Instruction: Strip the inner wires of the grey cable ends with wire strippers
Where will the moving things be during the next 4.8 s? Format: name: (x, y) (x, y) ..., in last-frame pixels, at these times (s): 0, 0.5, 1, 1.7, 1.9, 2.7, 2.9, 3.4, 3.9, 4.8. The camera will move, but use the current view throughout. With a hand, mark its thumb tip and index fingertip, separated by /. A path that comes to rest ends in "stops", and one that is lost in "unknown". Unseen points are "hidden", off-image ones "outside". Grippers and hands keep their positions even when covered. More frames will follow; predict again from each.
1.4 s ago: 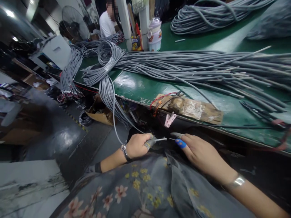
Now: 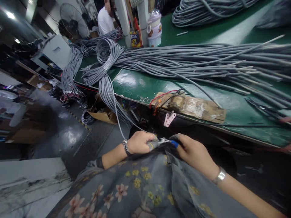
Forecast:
grey cable: (121, 133) (122, 133) (121, 133) (121, 133) (122, 133) (123, 134) (126, 133) (128, 135) stops
left hand: (157, 144)/(156, 146) (158, 142)/(157, 144) (154, 138)/(155, 139) (154, 140)/(155, 141) (155, 140)/(155, 140) (160, 138)/(154, 140) (166, 138)/(158, 139) (171, 139)/(161, 141) (172, 149)/(163, 149) (166, 140)/(158, 143)
right hand: (176, 142)/(175, 146) (175, 142)/(175, 146) (184, 139)/(184, 142) (179, 141)/(179, 144) (177, 142)/(177, 144) (183, 137)/(182, 138) (170, 142)/(174, 143) (167, 139)/(170, 140) (175, 132)/(173, 135) (169, 145)/(163, 135)

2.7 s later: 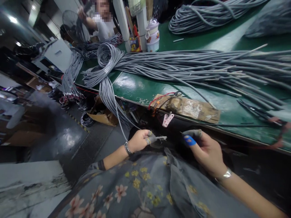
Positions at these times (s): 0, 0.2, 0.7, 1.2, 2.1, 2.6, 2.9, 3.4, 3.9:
grey cable: (124, 134) (127, 133) (128, 135) (129, 134) (129, 134) (135, 133) (155, 134) (158, 126) (162, 129)
left hand: (159, 138)/(153, 140) (165, 138)/(157, 139) (170, 138)/(161, 141) (171, 148)/(162, 149) (165, 139)/(157, 143) (163, 155)/(162, 153) (156, 138)/(155, 137) (161, 129)/(158, 126) (164, 133)/(160, 130)
right hand: (182, 137)/(181, 138) (169, 142)/(173, 143) (166, 138)/(169, 140) (173, 132)/(172, 136) (168, 144)/(163, 135) (168, 137)/(173, 145) (180, 123)/(177, 138) (170, 113)/(168, 122) (172, 112)/(168, 122)

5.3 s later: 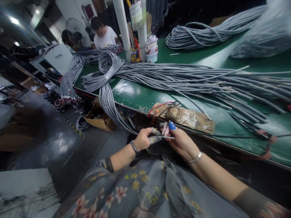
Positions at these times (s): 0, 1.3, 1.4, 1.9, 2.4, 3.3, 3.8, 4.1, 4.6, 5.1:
grey cable: (161, 137) (124, 139) (124, 140) (124, 140) (127, 139) stops
left hand: (164, 141)/(159, 138) (156, 148)/(154, 148) (156, 149)/(153, 148) (157, 151)/(153, 151) (161, 156)/(154, 154) (160, 147)/(154, 147) stops
right hand: (169, 123)/(163, 129) (175, 147)/(178, 150) (174, 147)/(179, 151) (171, 149)/(178, 155) (168, 149)/(173, 157) (172, 148)/(176, 154) (173, 148)/(178, 154) (173, 148)/(178, 154) (171, 148)/(177, 155) (170, 147)/(168, 147)

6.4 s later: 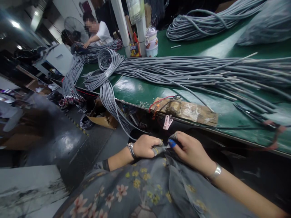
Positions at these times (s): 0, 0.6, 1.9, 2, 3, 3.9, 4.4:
black wire stripping snips: (250, 114) (250, 114) (250, 114) (250, 114) (202, 137) (182, 143) (180, 143)
left hand: (161, 150)/(161, 151) (165, 153)/(162, 150) (164, 152)/(162, 151) (167, 150)/(162, 150) (172, 137)/(161, 137) (164, 140)/(162, 141) (171, 141)/(163, 140)
right hand: (170, 141)/(173, 146) (167, 145)/(174, 151) (174, 143)/(176, 152) (182, 141)/(179, 146) (206, 140)/(203, 141) (182, 147)/(190, 156) (178, 144)/(177, 149)

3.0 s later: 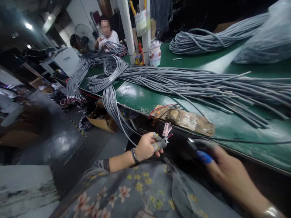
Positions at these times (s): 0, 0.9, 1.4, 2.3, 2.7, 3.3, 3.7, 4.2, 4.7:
black wire stripping snips: (200, 146) (179, 150) (177, 151) (182, 143) (179, 144) (177, 145) (177, 147) (176, 150) (176, 152)
left hand: (171, 144)/(160, 143) (163, 146)/(161, 147) (170, 148)/(162, 147) (171, 148)/(164, 151) (167, 139)/(160, 143) (167, 142)/(161, 145) (166, 141)/(159, 146) (170, 147)/(162, 148) (166, 152)/(164, 150)
right hand: (203, 149)/(201, 150) (180, 155)/(187, 163) (176, 151)/(175, 156) (174, 146)/(176, 152) (179, 146)/(176, 142) (176, 148)/(174, 145) (178, 149)/(177, 150) (177, 152)/(174, 152) (172, 154)/(172, 157)

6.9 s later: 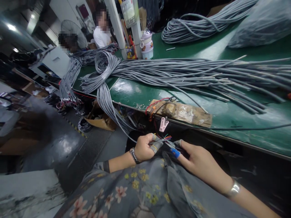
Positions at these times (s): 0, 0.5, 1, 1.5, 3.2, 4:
grey cable: (129, 137) (129, 137) (129, 137) (130, 137) (137, 144) (137, 136)
left hand: (163, 144)/(160, 144) (163, 144)/(160, 143) (164, 145)/(160, 145) (165, 145)/(161, 145) (150, 122)/(150, 122) (139, 82)/(131, 78)

